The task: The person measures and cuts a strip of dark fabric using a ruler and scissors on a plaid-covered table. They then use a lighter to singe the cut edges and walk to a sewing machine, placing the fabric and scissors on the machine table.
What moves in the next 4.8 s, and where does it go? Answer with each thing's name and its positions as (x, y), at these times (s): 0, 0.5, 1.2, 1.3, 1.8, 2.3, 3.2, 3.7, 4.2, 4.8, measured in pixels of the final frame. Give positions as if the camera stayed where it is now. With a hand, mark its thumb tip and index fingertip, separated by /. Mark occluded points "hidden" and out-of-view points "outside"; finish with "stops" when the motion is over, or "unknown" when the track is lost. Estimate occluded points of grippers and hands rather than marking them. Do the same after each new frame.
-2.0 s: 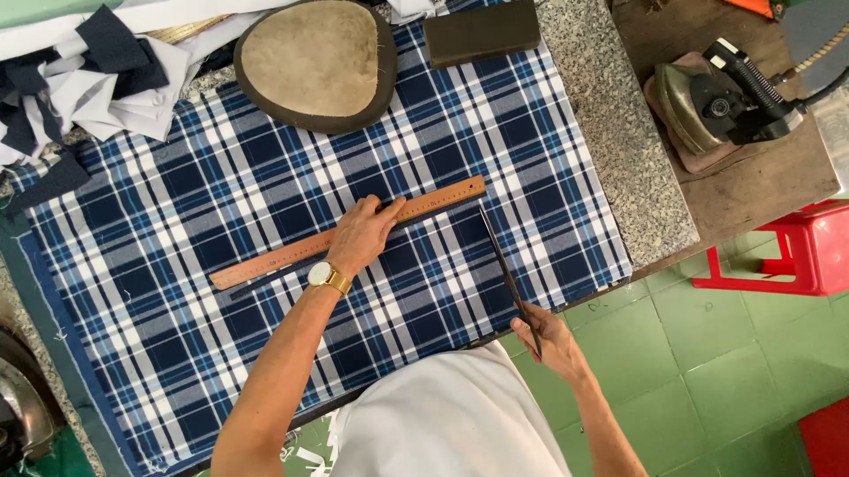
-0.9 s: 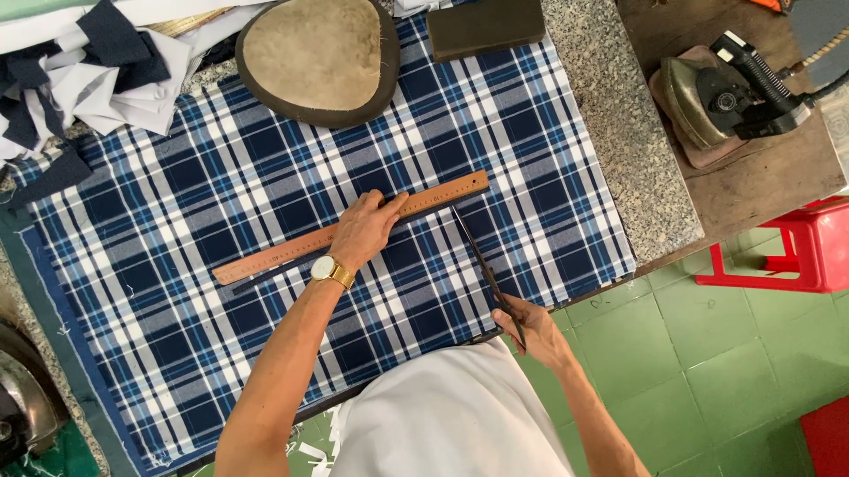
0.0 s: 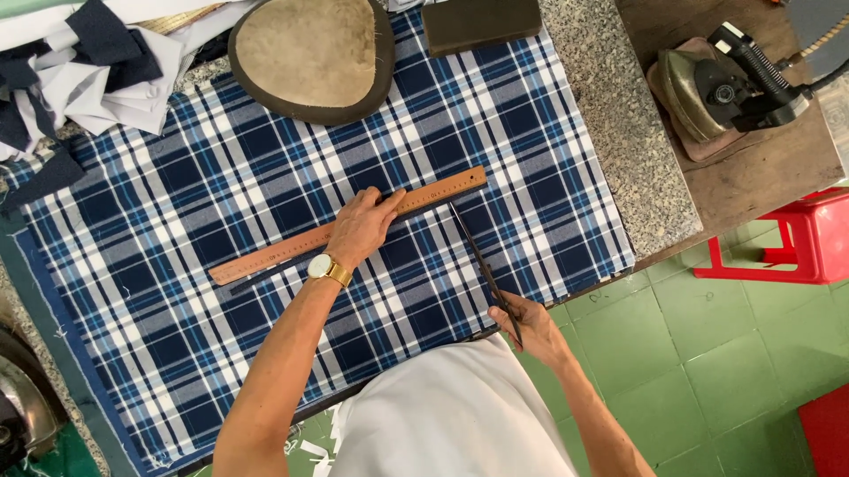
wooden ruler: (348, 225) (348, 226) (347, 226) (347, 226) (347, 226) (331, 214) stops
large black tailor's scissors: (487, 274) (487, 274) (486, 274) (486, 274) (486, 273) (485, 272) (474, 254) (471, 251) (473, 251) (494, 285)
narrow dark fabric strip: (357, 238) (357, 238) (357, 238) (357, 238) (357, 238) (357, 238) (357, 238) (357, 238) (357, 238) (327, 244)
left hand: (397, 211)/(402, 196) (397, 211)/(403, 195) (397, 211)/(403, 194) (396, 211)/(405, 194) (396, 212)/(403, 194) (386, 207)/(393, 190) (412, 222)/(423, 216) (411, 223)/(423, 216) (414, 223)/(419, 217) (416, 228)/(410, 203)
right hand: (491, 312)/(495, 298) (490, 312)/(494, 298) (488, 311)/(496, 297) (489, 311)/(496, 297) (485, 311)/(488, 300) (485, 311)/(487, 302) (472, 282)/(471, 287) (468, 279)/(469, 279) (475, 282)/(474, 287) (500, 318)/(493, 307)

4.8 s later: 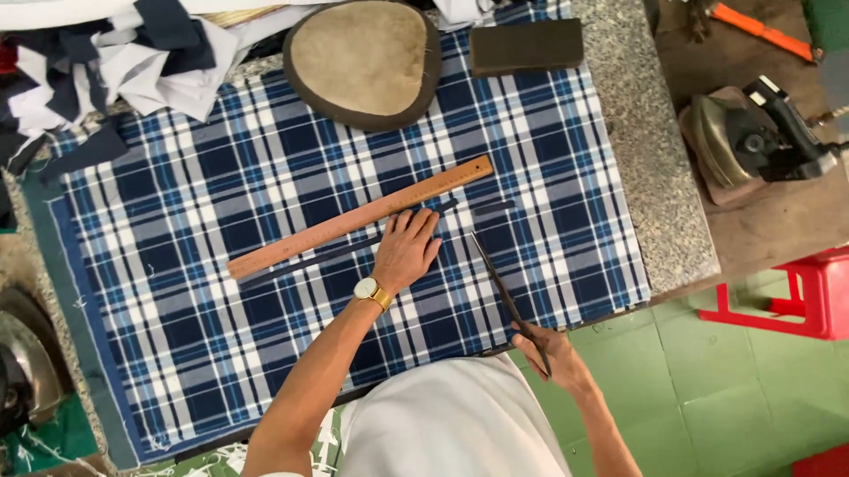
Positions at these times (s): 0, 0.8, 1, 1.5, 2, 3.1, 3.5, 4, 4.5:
large black tailor's scissors: (511, 305) (511, 313) (513, 313) (506, 294) (493, 275) (508, 291) (529, 293) (514, 293) (500, 278)
narrow dark fabric strip: (353, 246) (405, 230) (404, 230) (394, 232) (394, 233) (388, 226) (422, 218) (404, 225) (399, 225)
left hand: (441, 240)/(437, 216) (494, 231)/(491, 205) (494, 233)/(489, 208) (460, 246)/(452, 223) (462, 242)/(452, 222) (470, 224)/(453, 195) (498, 240)/(488, 203) (470, 234)/(458, 206) (466, 239)/(453, 215)
right hand: (515, 338)/(507, 327) (510, 345)/(513, 331) (510, 344)/(510, 333) (509, 321)/(502, 340) (487, 299)/(484, 313) (507, 320)/(502, 338) (526, 324)/(519, 334) (513, 323)/(504, 338) (494, 297)/(500, 326)

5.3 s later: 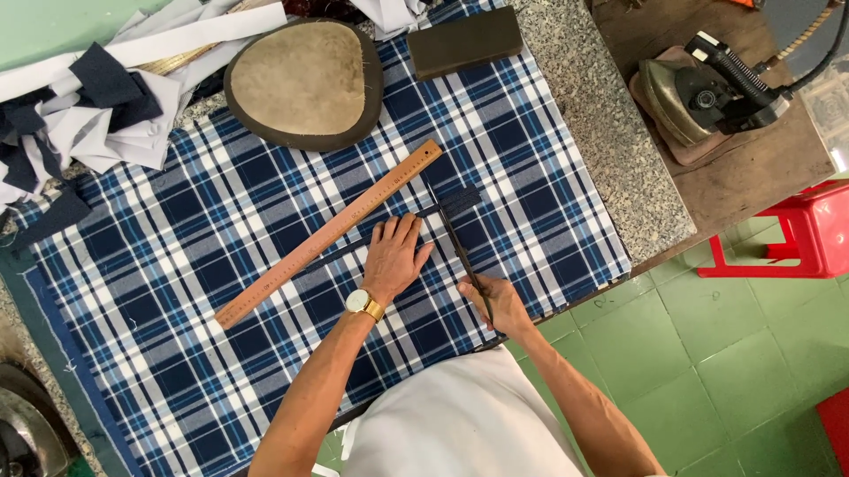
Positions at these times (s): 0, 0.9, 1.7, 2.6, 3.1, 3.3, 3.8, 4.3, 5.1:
large black tailor's scissors: (463, 258) (489, 310) (474, 272) (463, 256) (483, 300) (485, 302) (488, 303) (474, 278) (455, 245)
narrow dark fabric strip: (367, 240) (398, 226) (376, 229) (375, 230) (404, 202) (424, 194) (422, 198) stops
left hand: (436, 242)/(419, 221) (472, 230)/(455, 199) (438, 235)/(421, 215) (439, 238)/(419, 215) (458, 213)/(433, 189) (472, 215)/(448, 188) (476, 226)/(457, 191) (434, 233)/(415, 211) (432, 231)/(415, 211)
right hand: (458, 284)/(460, 291) (488, 336)/(490, 343) (471, 291)/(482, 320) (459, 282)/(462, 289) (479, 325)/(488, 345) (481, 326)/(490, 344) (483, 324)/(492, 345) (474, 303)/(484, 331) (454, 271)/(456, 287)

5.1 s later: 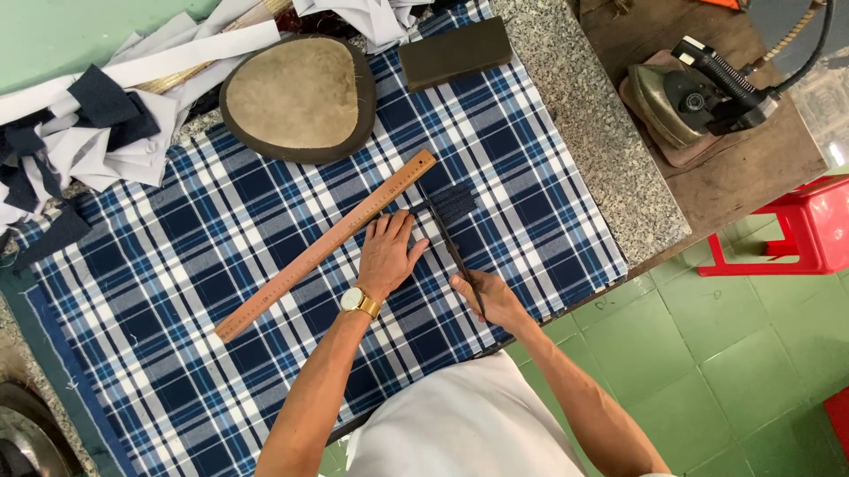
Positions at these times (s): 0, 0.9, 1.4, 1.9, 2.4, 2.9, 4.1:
large black tailor's scissors: (452, 252) (475, 298) (482, 303) (480, 300) (468, 275) (455, 250) (533, 204)
narrow dark fabric strip: (414, 208) hidden hidden hidden hidden hidden (386, 193)
left hand: (429, 239)/(411, 218) (443, 222)/(420, 189) (467, 229)/(447, 190) (442, 232)/(424, 202) (437, 236)/(422, 212) (434, 235)/(421, 213) (420, 219)/(405, 200)
right hand: (452, 277)/(455, 293) (474, 326)/(473, 340) (476, 328)/(484, 347) (479, 320)/(475, 339) (466, 295)/(479, 323) (452, 273)/(459, 291) (529, 245)/(545, 226)

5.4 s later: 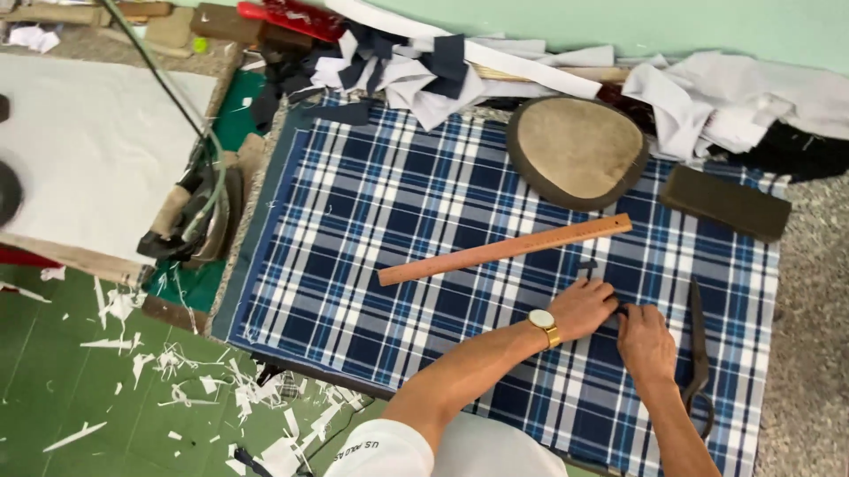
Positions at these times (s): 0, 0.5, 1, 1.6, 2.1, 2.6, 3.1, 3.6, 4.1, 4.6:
bunch of short dark fabric pieces: (621, 309) (599, 307) (583, 295) (542, 289) (485, 278) (422, 282) (208, 290) outside outside outside
left hand: (613, 311)/(614, 302) (584, 310)/(595, 304) (581, 288)/(576, 292) (542, 283)/(543, 287) (483, 277)/(489, 281) (413, 278)/(421, 281) (196, 290)/(203, 288) outside outside outside
right hand: (619, 315)/(627, 308) (598, 312)/(605, 316) (580, 299)/(583, 292) (541, 291)/(541, 291) (491, 286)/(492, 277) (426, 287)/(424, 275) (219, 293)/(221, 287) outside/(1, 256) outside outside

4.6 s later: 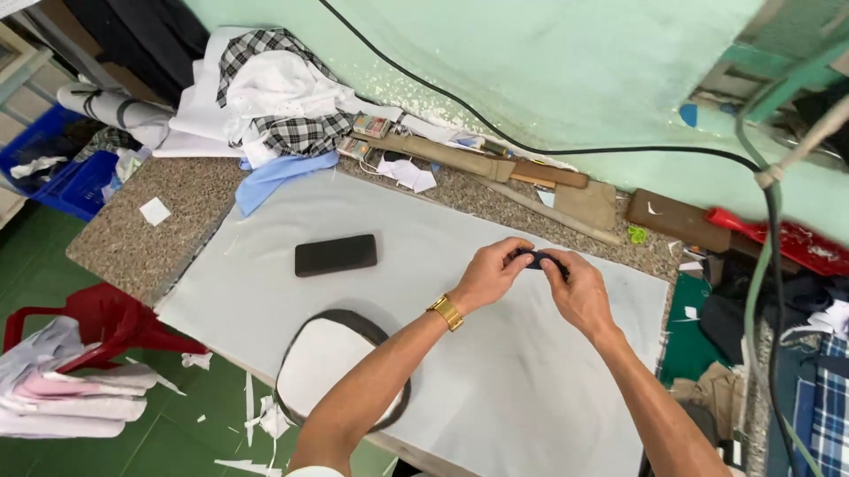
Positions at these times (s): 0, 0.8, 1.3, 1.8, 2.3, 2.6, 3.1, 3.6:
bunch of short dark fabric pieces: (539, 260) (459, 175) (474, 198) (481, 200) (484, 207) (480, 204) (475, 206) (482, 211)
long khaki fabric sleeve: (448, 156) (436, 158) (429, 184) (431, 185) (431, 185) (427, 194) (423, 183) (461, 149)
white fabric strips with black band: (424, 129) (424, 129) (424, 129) (420, 133) (416, 153) (409, 150) (410, 140) (408, 125)
left hand: (528, 255)/(531, 247) (430, 168)/(417, 149) (422, 204)/(415, 184) (454, 155)/(459, 132) (432, 183)/(437, 184) (431, 188)/(437, 186) (421, 191)/(430, 179) (446, 156)/(449, 139)
right hand: (547, 260)/(542, 253) (463, 172)/(467, 171) (478, 195)/(480, 194) (484, 197)/(487, 197) (488, 203)/(491, 204) (484, 199)/(486, 201) (482, 205)/(483, 206) (488, 209)/(490, 210)

